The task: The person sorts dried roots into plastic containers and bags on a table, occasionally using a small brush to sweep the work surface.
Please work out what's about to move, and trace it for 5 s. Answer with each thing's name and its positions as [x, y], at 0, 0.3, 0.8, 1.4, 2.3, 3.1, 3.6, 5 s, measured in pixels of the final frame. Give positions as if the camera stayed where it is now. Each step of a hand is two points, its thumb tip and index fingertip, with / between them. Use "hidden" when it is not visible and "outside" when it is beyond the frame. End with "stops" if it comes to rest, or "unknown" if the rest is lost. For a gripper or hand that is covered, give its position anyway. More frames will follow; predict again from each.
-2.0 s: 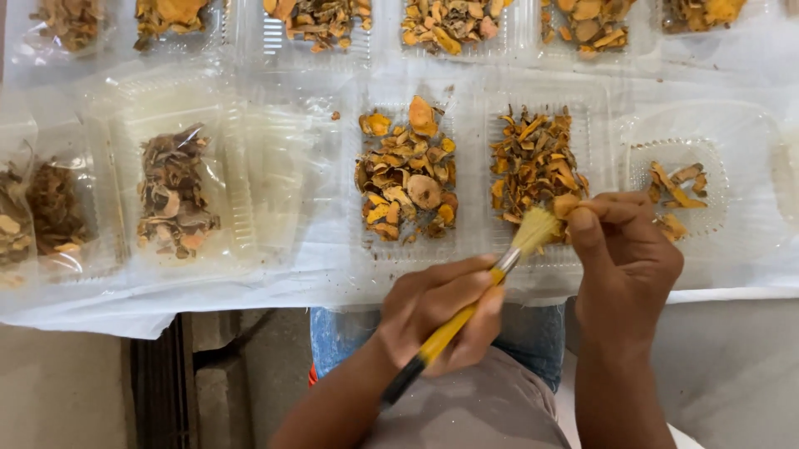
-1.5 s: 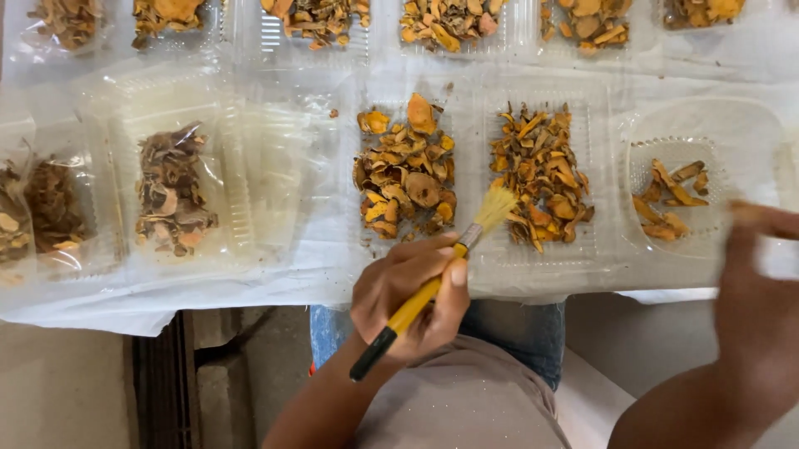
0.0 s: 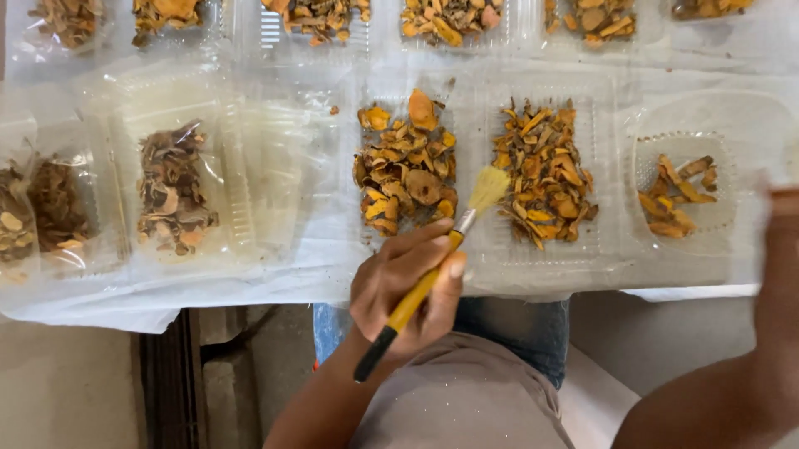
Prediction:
yellow-handled paintbrush: [429, 278] [420, 282] [435, 285] [440, 270] [421, 273] [489, 300] [413, 265] [433, 287]
dried root piece: hidden hidden [533, 217] [666, 195] hidden hidden hidden hidden
dried root piece: hidden hidden hidden hidden [548, 189] [580, 186] hidden hidden
left hand: [461, 264]/[446, 249] [450, 269]/[434, 252] [466, 277]/[450, 263] [468, 263]/[465, 254] [448, 266]/[438, 255] [490, 305]/[436, 323] [440, 256]/[426, 240] [462, 275]/[447, 261]
right hand: [783, 221]/[750, 198] [589, 209]/[591, 202] [543, 220]/[550, 208] [676, 205]/[690, 214] [570, 202]/[571, 193] [581, 207]/[590, 195] [689, 193]/[702, 185] [655, 185]/[674, 169]

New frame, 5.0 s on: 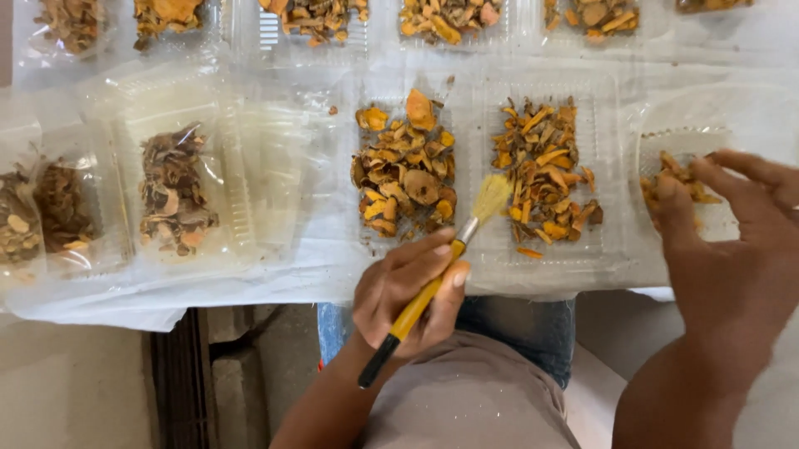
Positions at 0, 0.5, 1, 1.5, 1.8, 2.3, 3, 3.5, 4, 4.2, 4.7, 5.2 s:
yellow-handled paintbrush: [433, 284] [428, 285] [459, 287] [425, 276] [413, 278] [417, 274] [457, 301] [427, 271] [425, 276] [423, 277] [454, 283] [431, 279]
dried root piece: hidden [545, 205] [557, 223] [700, 185] hidden hidden hidden hidden hidden hidden hidden hidden
dried root piece: hidden hidden hidden hidden hidden [530, 177] [563, 172] hidden hidden hidden hidden hidden
dried root piece: hidden hidden hidden hidden hidden hidden hidden hidden hidden [545, 191] [575, 197] [758, 185]
left hand: [463, 271]/[446, 257] [459, 276]/[441, 263] [489, 281]/[472, 273] [454, 266]/[438, 252] [438, 263]/[422, 252] [443, 264]/[429, 252] [482, 290]/[467, 274] [456, 265]/[444, 250] [451, 268]/[439, 256] [451, 267]/[437, 257] [484, 281]/[477, 268] [463, 264]/[446, 253]
right hand: [664, 178]/[684, 161] [552, 207]/[565, 203] [572, 218]/[572, 209] [714, 186]/[721, 188] [581, 169]/[581, 147] [542, 180]/[538, 164] [565, 186]/[576, 167] [734, 194]/[739, 158] [555, 207]/[558, 191] [561, 203]/[559, 195] [595, 207]/[591, 196] [760, 206]/[748, 191]

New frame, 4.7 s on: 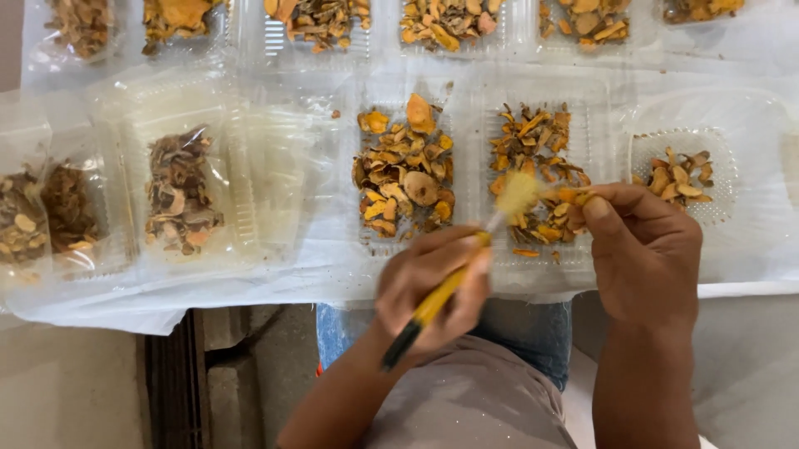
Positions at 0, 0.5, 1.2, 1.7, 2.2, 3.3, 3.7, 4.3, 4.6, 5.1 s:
yellow-handled paintbrush: [457, 274] [435, 270] [433, 268] [469, 267] [424, 265] [425, 258] [422, 268] [456, 288] [465, 283] [431, 265]
dried root piece: [573, 196] [748, 186] hidden hidden hidden hidden hidden hidden hidden hidden
dried root piece: hidden hidden [539, 172] [576, 192] [685, 168] hidden hidden hidden hidden hidden
dried root piece: hidden hidden hidden hidden hidden hidden hidden [569, 191] [573, 191] [707, 176]
left hand: [486, 273]/[480, 260] [466, 256]/[450, 246] [461, 258]/[443, 247] [483, 268]/[481, 248] [450, 253]/[435, 240] [451, 249]/[441, 237] [448, 255]/[436, 243] [483, 277]/[467, 270] [499, 274]/[479, 262] [460, 253]/[449, 245]
right hand: [592, 205]/[589, 195] [750, 206]/[739, 192] [550, 175]/[546, 167] [608, 195]/[599, 195] [674, 176]/[685, 164] [717, 193]/[713, 185] [555, 235]/[565, 202] [567, 207]/[561, 200] [579, 211]/[565, 201] [711, 186]/[724, 177]

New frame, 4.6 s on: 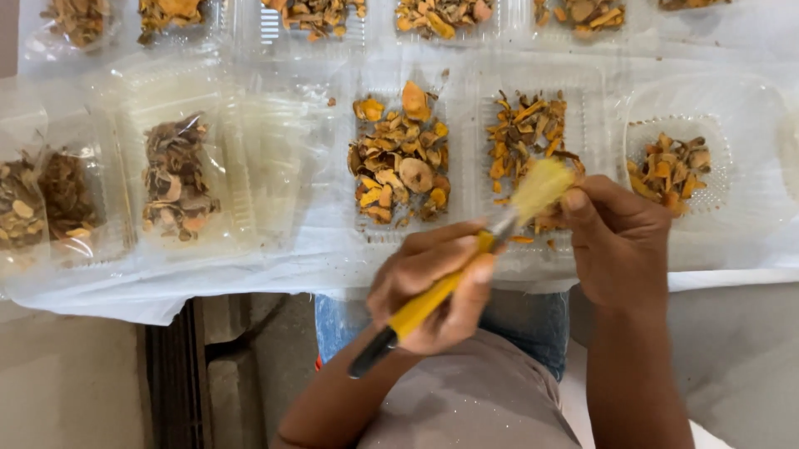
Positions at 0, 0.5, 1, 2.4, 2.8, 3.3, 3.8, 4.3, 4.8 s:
yellow-handled paintbrush: [459, 271] [426, 255] [422, 260] [417, 260] [464, 265] [440, 262] [429, 265] [426, 263] [467, 296]
dried root piece: [567, 185] [699, 169] hidden hidden hidden hidden hidden hidden hidden
small orange root sliver: hidden hidden hidden [531, 170] [561, 186] [715, 170] [716, 205] stops
dried root piece: hidden hidden hidden hidden hidden hidden hidden [522, 218] [563, 196]
left hand: [492, 262]/[473, 249] [455, 243]/[444, 235] [453, 248]/[440, 237] [445, 247]/[429, 235] [482, 261]/[465, 250] [469, 255]/[457, 245] [457, 255]/[446, 241] [454, 251]/[443, 241] [492, 278]/[482, 265]
right hand: [573, 204]/[560, 194] [703, 178]/[715, 170] [559, 188]/[562, 184] [544, 170]/[549, 165] [563, 198]/[567, 187] [726, 179]/[729, 166] [557, 226]/[566, 215] [532, 221]/[536, 216] [578, 203]/[577, 198]

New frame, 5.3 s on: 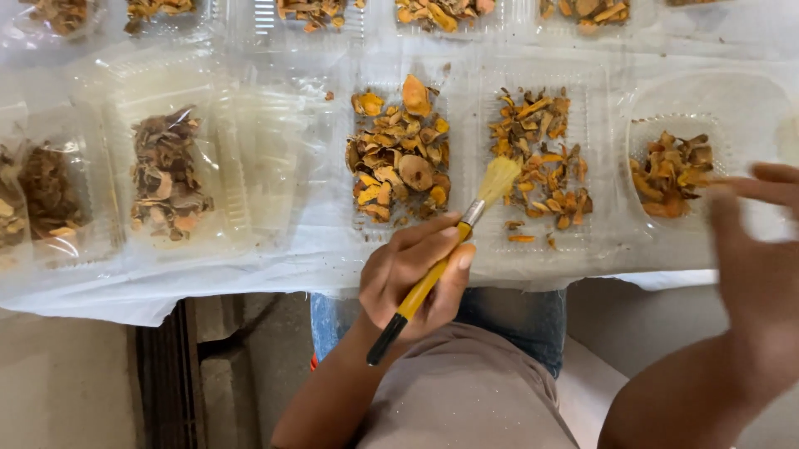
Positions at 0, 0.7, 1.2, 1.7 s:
yellow-handled paintbrush: [442, 264] [436, 269] [471, 268] [429, 257]
dried root piece: hidden [548, 163] [569, 182] [681, 172]
left hand: [467, 256]/[453, 239] [462, 264]/[447, 242] [497, 261]/[484, 245] [456, 244]/[445, 234]
right hand: [726, 188]/[727, 187] [547, 176]/[551, 167] [573, 198]/[571, 179] [689, 176]/[697, 169]

